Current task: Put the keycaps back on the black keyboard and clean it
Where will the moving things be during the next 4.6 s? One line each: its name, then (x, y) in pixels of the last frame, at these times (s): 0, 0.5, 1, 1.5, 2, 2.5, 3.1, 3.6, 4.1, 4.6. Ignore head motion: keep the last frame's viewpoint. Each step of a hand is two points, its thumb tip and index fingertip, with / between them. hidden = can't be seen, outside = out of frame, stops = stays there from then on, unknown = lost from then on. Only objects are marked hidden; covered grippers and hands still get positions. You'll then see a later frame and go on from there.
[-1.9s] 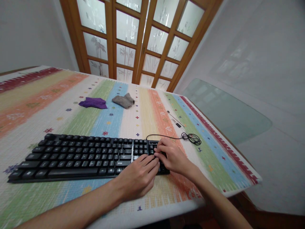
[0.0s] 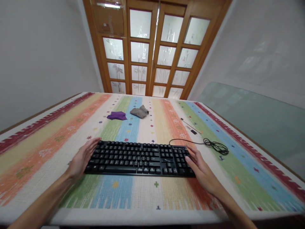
black keyboard: (141, 159) (155, 158) (154, 159) (156, 159) (153, 157) (153, 158) stops
grey cloth: (140, 112) (140, 112) (140, 112) (136, 114) (121, 130) (114, 139) (116, 135) (119, 138) (121, 135) (123, 137)
left hand: (93, 139)/(100, 140) (117, 130)/(119, 136) (120, 160)/(124, 138) (116, 176)/(126, 138) (111, 149)/(112, 137) (114, 148)/(110, 145) (115, 146)/(109, 146) (115, 143)/(110, 146) (115, 143)/(115, 142) (115, 144)/(115, 143)
right hand: (186, 156)/(185, 146) (184, 146)/(184, 139) (138, 120)/(138, 113) (133, 115)/(136, 114) (120, 129)/(120, 128) (113, 141)/(116, 138) (116, 137)/(117, 137) (120, 142)/(121, 139) (123, 137)/(123, 136) (125, 141)/(125, 140)

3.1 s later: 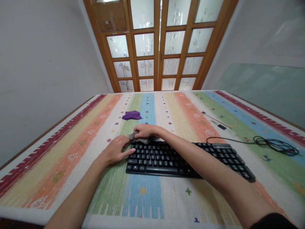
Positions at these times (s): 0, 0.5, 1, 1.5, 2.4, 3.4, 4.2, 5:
grey cloth: (134, 136) (138, 139) (139, 136) (141, 138) (151, 134) (154, 137) (159, 138) (162, 135)
left hand: (136, 149)/(130, 148) (136, 146)/(131, 148) (136, 146)/(134, 144) (136, 146)/(135, 145) (136, 146)/(136, 142) stops
right hand: (135, 138)/(136, 138) (140, 144)/(140, 140) (141, 138)/(141, 136) (144, 143)/(144, 141) (150, 135)/(150, 138) (161, 144)/(158, 142) (166, 144)/(164, 142) (169, 140)/(167, 142)

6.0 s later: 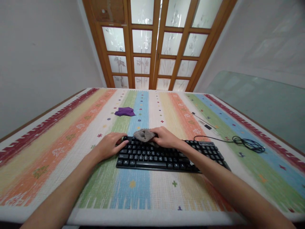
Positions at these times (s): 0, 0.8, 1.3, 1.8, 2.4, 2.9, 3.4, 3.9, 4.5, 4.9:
grey cloth: (144, 135) (164, 137) (164, 138) (167, 133) (169, 135) (166, 137) (172, 138) (172, 133) (172, 138) (177, 132)
right hand: (154, 139)/(149, 141) (170, 140)/(168, 141) (170, 142)/(170, 141) (172, 137)/(169, 138) (175, 139)/(171, 138) (173, 141)/(168, 139) (178, 143)/(174, 141) (177, 137)/(175, 137) (180, 142)/(177, 141) (179, 138)/(176, 135)

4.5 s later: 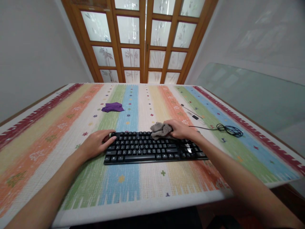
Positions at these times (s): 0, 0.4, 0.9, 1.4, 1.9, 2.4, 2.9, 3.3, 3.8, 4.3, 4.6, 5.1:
grey cloth: (161, 130) (166, 124) (164, 128) (169, 131) (173, 122) (171, 123) (176, 128) (179, 127) (175, 122) (124, 131) (115, 134) (115, 130)
left hand: (115, 138)/(115, 134) (115, 138)/(115, 133) (115, 138)/(115, 134) (115, 138)/(115, 133) (115, 138)/(116, 134) (115, 138)/(116, 134) (115, 138)/(115, 133) (115, 138)/(116, 133) (115, 138)/(116, 133) (114, 139)/(117, 134) (115, 140)/(111, 140) (118, 147)/(116, 137)
right hand: (169, 134)/(166, 133) (167, 130)/(164, 127) (172, 132)/(167, 132) (175, 134)/(171, 133) (175, 127)/(171, 125) (178, 126)/(173, 125) (184, 132)/(176, 132) (184, 132)/(179, 130) (179, 127)/(176, 126) (130, 134)/(130, 134) (120, 137)/(119, 135) (118, 134)/(118, 133)

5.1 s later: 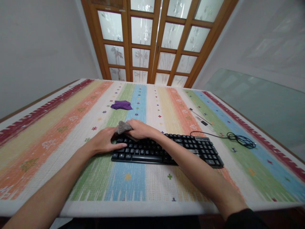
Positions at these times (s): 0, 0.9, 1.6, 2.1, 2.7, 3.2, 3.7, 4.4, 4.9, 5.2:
grey cloth: (124, 128) (135, 130) (135, 137) (157, 139) (167, 140) (118, 136) (117, 137) (154, 137) (167, 138) (174, 139)
right hand: (126, 131)/(126, 130) (145, 132)/(139, 134) (144, 139)/(136, 139) (168, 146)/(160, 146) (176, 147)/(169, 145) (123, 139)/(120, 135) (120, 142)/(119, 136) (163, 143)/(155, 142) (179, 146)/(169, 144) (186, 147)/(176, 145)

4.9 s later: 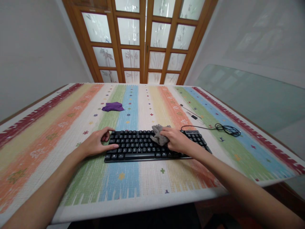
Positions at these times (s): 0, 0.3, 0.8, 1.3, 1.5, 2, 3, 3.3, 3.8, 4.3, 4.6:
grey cloth: (159, 135) (166, 135) (173, 134) (167, 137) (157, 141) (120, 145) (129, 144) (147, 142) (168, 140) (173, 138) (149, 141)
left hand: (118, 145)/(115, 134) (118, 145)/(115, 134) (118, 145)/(115, 134) (119, 145)/(115, 134) (118, 144)/(115, 134) (117, 140)/(115, 134) (117, 137)/(115, 134) stops
right hand: (170, 141)/(161, 141) (177, 142)/(168, 141) (182, 141)/(176, 141) (176, 145)/(170, 144) (165, 147)/(159, 147) (124, 152)/(117, 149) (138, 149)/(131, 148) (159, 149)/(151, 149) (178, 147)/(173, 148) (181, 144)/(177, 145) (156, 147)/(150, 147)

